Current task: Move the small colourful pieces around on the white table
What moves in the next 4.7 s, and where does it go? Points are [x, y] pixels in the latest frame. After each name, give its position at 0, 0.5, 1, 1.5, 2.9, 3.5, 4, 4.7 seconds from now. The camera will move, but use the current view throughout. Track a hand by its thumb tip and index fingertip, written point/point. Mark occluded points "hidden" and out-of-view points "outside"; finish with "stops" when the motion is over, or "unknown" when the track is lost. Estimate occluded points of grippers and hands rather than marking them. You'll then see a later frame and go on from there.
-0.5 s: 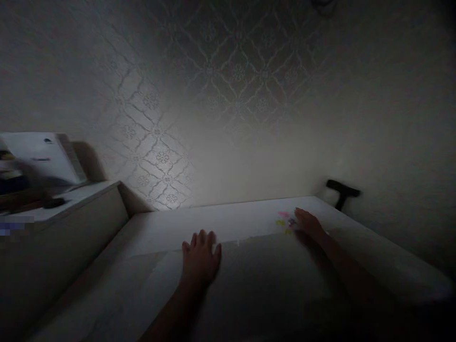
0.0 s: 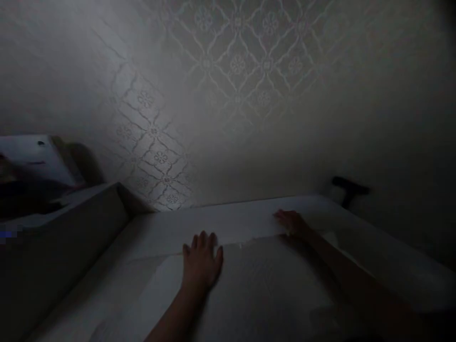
small yellow pieces: [274, 235] [258, 243] [256, 252] [256, 252] hidden [172, 237] [170, 243] [170, 243]
small pink pieces: [275, 222] [253, 233] [158, 247] stops
left hand: [219, 248]/[212, 235] [221, 246]/[214, 235] [222, 246]/[214, 234] [228, 243]/[223, 232] [188, 231]/[190, 221] [170, 229]/[174, 224] [273, 296]/[265, 261] [266, 283]/[252, 256]

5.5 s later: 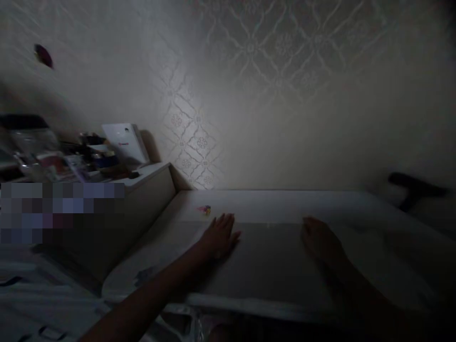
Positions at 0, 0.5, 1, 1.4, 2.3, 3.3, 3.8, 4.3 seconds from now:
left hand: [240, 233]/[236, 220] [218, 219]/[218, 211] [209, 205]/[210, 203] [211, 206]/[210, 204] [240, 225]/[239, 214] stops
right hand: [305, 226]/[300, 221] [305, 226]/[301, 221] [305, 226]/[301, 221] [305, 226]/[301, 220] [304, 226]/[298, 219] [298, 225]/[295, 219] stops

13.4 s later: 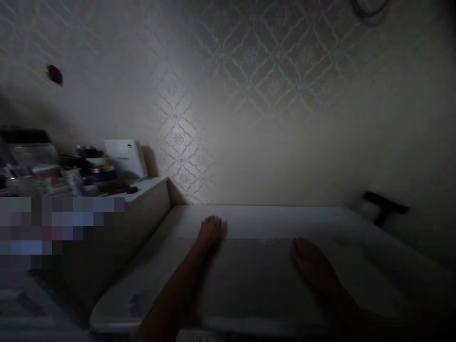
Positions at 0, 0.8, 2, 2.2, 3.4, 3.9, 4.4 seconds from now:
right hand: [292, 251]/[290, 245] [292, 247]/[287, 242] [277, 256]/[266, 245] [284, 262]/[274, 250] [319, 232]/[313, 232] [320, 233]/[311, 228] [260, 241]/[259, 243]

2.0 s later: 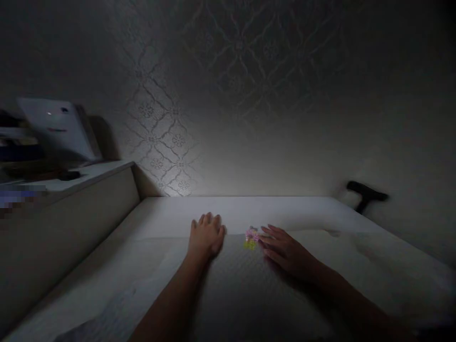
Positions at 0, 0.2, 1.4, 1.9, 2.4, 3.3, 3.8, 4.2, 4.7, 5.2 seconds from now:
small pink pieces: [252, 235] [250, 235] [250, 235] [250, 235] [251, 236] [252, 236] [254, 236] [254, 236] [254, 235] [263, 237]
right hand: [267, 252]/[254, 240] [274, 257]/[263, 244] [307, 222]/[300, 223] [308, 224]/[299, 218] [249, 236]/[247, 238] [261, 235]/[250, 226] [277, 227]/[268, 225] [303, 222]/[299, 226] [261, 229]/[250, 220] [253, 241]/[251, 219]

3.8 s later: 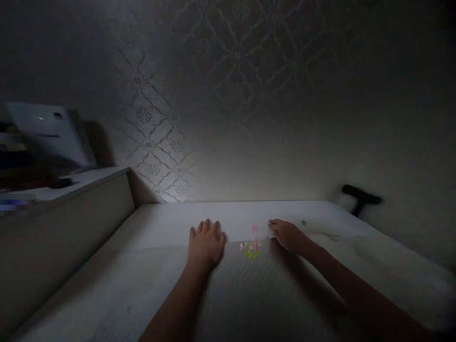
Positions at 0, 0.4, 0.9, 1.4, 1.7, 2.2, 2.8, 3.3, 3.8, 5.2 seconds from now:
small pink pieces: [254, 242] [254, 242] [255, 242] [263, 243] [269, 244] [280, 236] [293, 225] [293, 225] [293, 225] hidden
right hand: [277, 233]/[267, 231] [302, 227]/[299, 231] [262, 235]/[250, 226] [254, 248]/[251, 225] [271, 249]/[264, 228] [291, 224]/[287, 230] [264, 259]/[254, 245] [257, 254]/[249, 239] [254, 256]/[247, 240] [294, 240]/[283, 233]

